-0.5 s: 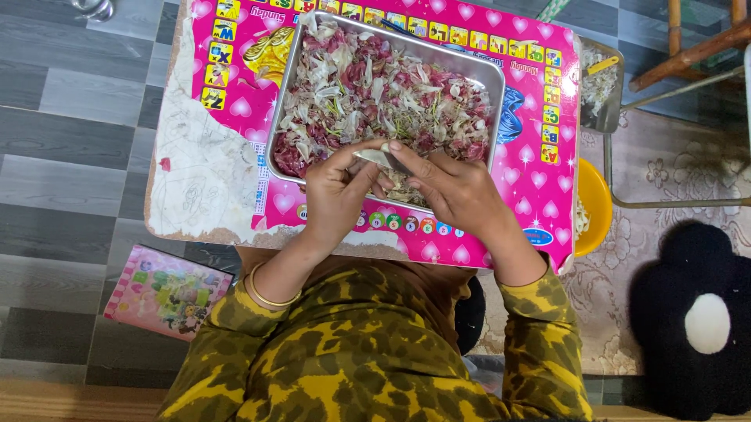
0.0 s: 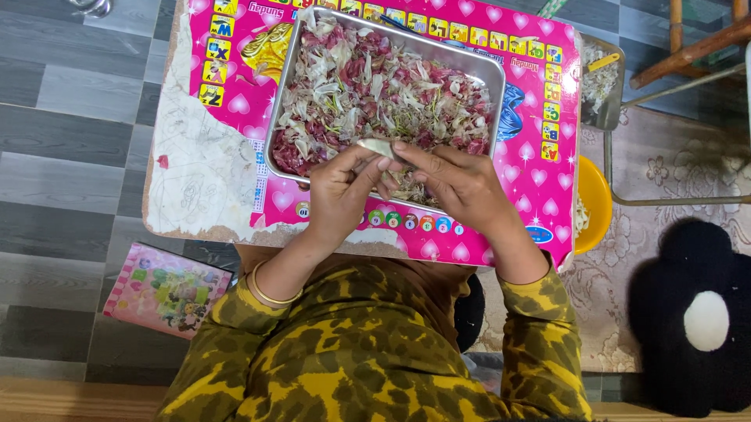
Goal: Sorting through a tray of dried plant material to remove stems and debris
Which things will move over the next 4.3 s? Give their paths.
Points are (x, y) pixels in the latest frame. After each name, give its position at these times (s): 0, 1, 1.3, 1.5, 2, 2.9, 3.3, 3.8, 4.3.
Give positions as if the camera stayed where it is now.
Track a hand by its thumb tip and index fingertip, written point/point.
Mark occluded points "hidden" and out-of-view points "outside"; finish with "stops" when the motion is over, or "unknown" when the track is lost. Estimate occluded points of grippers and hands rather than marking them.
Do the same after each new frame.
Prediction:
small paring knife: (399, 156) (402, 156) (452, 108) (444, 115) (413, 161) (401, 151) (399, 150) (390, 140) (410, 154)
small garlic clove: (385, 155) (396, 162) (399, 163) (393, 152) (392, 157) (380, 134) hidden hidden hidden
left hand: (385, 160)/(390, 146) (387, 162)/(399, 157) (391, 173)/(398, 159) (388, 160)/(392, 144) (388, 163)/(392, 151) (370, 145)/(373, 131) (377, 149)/(383, 133) stops
right hand: (418, 172)/(396, 147) (408, 174)/(389, 141) (453, 122)/(450, 82) (443, 136)/(448, 132) (425, 178)/(404, 138) (412, 169)/(399, 121) (412, 165)/(389, 128) (414, 162)/(393, 138) (423, 169)/(411, 115)

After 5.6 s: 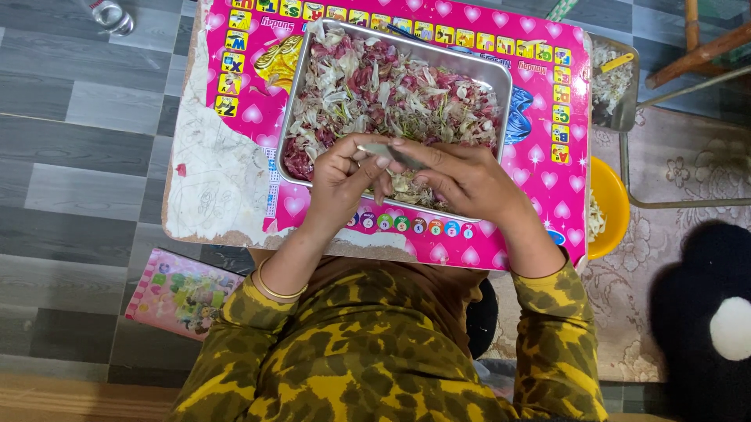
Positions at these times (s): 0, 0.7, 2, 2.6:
small paring knife: (406, 159) (457, 95) (423, 134) (420, 160)
small garlic clove: (392, 143) (404, 158) (393, 150) (395, 151)
left hand: (384, 158)/(389, 140) (398, 169)/(400, 153) (390, 158)/(390, 146) (397, 160)/(398, 148)
right hand: (416, 173)/(393, 142) (464, 124)/(455, 90) (440, 154)/(420, 120) (433, 172)/(423, 129)

